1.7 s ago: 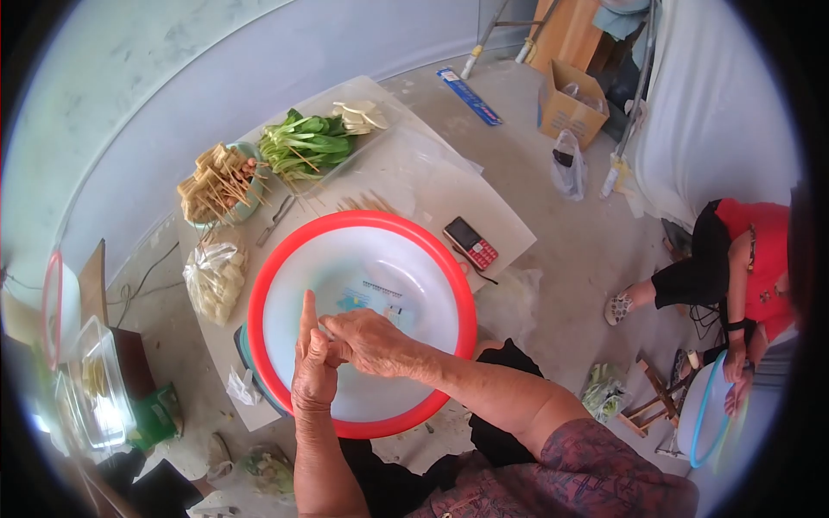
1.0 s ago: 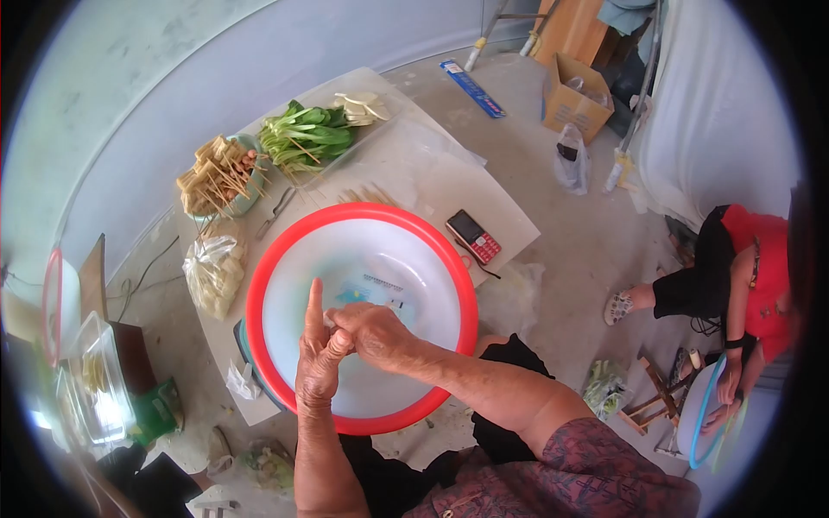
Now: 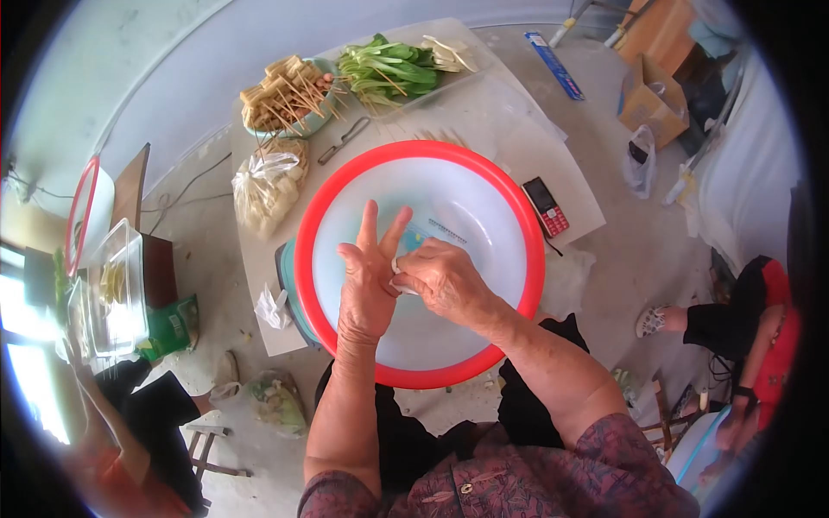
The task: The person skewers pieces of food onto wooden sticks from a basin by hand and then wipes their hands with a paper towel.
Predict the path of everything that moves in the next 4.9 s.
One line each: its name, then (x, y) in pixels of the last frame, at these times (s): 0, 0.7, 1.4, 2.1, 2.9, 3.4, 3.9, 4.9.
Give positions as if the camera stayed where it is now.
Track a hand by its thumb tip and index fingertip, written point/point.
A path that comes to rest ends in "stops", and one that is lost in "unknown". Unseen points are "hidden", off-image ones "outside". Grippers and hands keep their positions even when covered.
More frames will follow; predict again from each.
white paper towel: (399, 275) (386, 265) (409, 261) (413, 248) (397, 224) (362, 241) (357, 225) (376, 214)
left hand: (335, 249)/(379, 207) (335, 246)/(410, 222) (382, 236)/(419, 222) (417, 246)/(415, 225) (366, 244)/(418, 234) (379, 245)/(407, 229) (356, 232)/(368, 233) (355, 209)/(371, 211)
right hand: (399, 282)/(406, 277) (398, 265)/(391, 256) (409, 259)/(395, 238) (426, 236)/(410, 239) (400, 255)/(390, 239) (397, 253)/(384, 244) (390, 246)/(379, 226) (391, 228)/(391, 231)

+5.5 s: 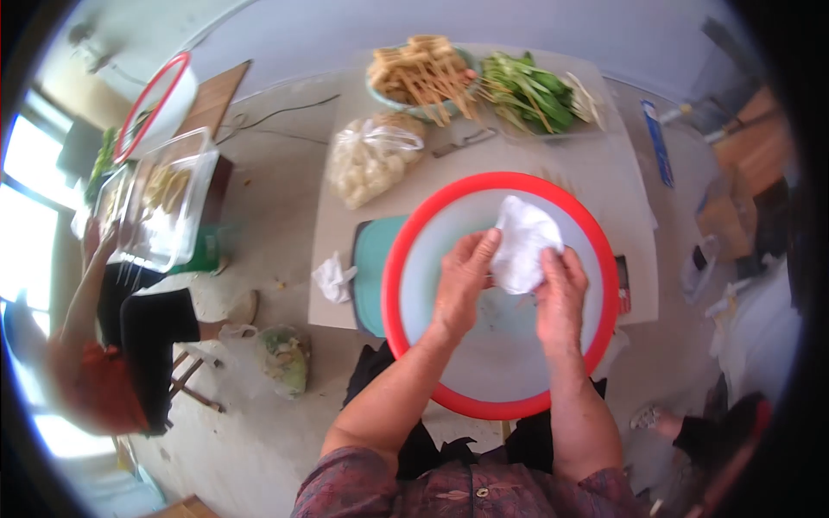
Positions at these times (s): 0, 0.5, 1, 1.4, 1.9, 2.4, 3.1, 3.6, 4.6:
white paper towel: (522, 245) (515, 266) (529, 262) (521, 262) (528, 245) (525, 267) (525, 260) (525, 257) (515, 272)
left hand: (496, 234)/(502, 240) (481, 232)/(486, 239) (488, 229)/(481, 223) (505, 256)/(470, 213) (504, 248)/(488, 209) (512, 256)/(509, 219) (511, 257)/(508, 224) (505, 260)/(507, 237) (494, 243)/(491, 224)
right hand: (551, 248)/(542, 245) (559, 247)/(548, 247) (569, 246)/(557, 244) (561, 251)/(549, 246) (560, 252)/(552, 247) (558, 254)/(547, 253) (557, 258)/(553, 243) (560, 257)/(559, 240) (540, 259)/(528, 249)

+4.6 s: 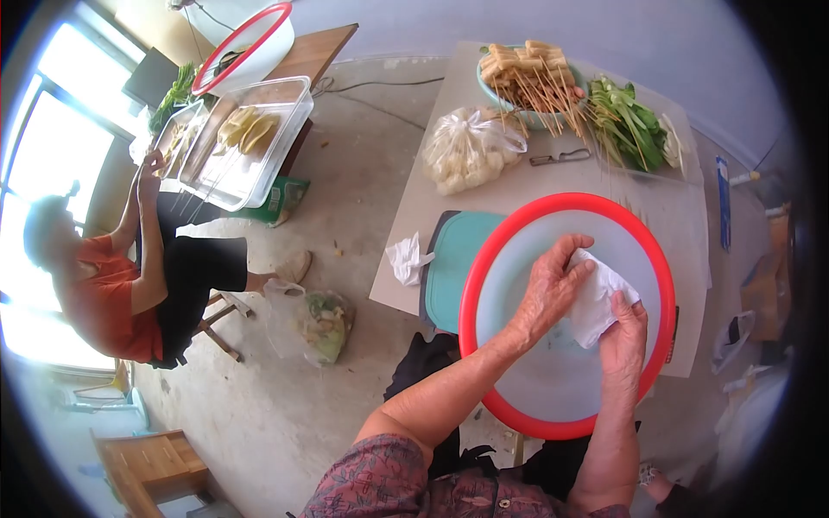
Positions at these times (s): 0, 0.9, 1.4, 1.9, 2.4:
white paper towel: (598, 297) (605, 294) (588, 289) (460, 240) (408, 250)
left hand: (590, 263)/(589, 245) (602, 277)/(606, 276) (579, 259)/(584, 257) (456, 229)/(453, 211) (405, 254)/(392, 238)
right hand: (623, 289)/(612, 277) (599, 301)/(614, 275) (594, 304)/(599, 290) (599, 306)/(596, 298) (620, 308)/(617, 301)

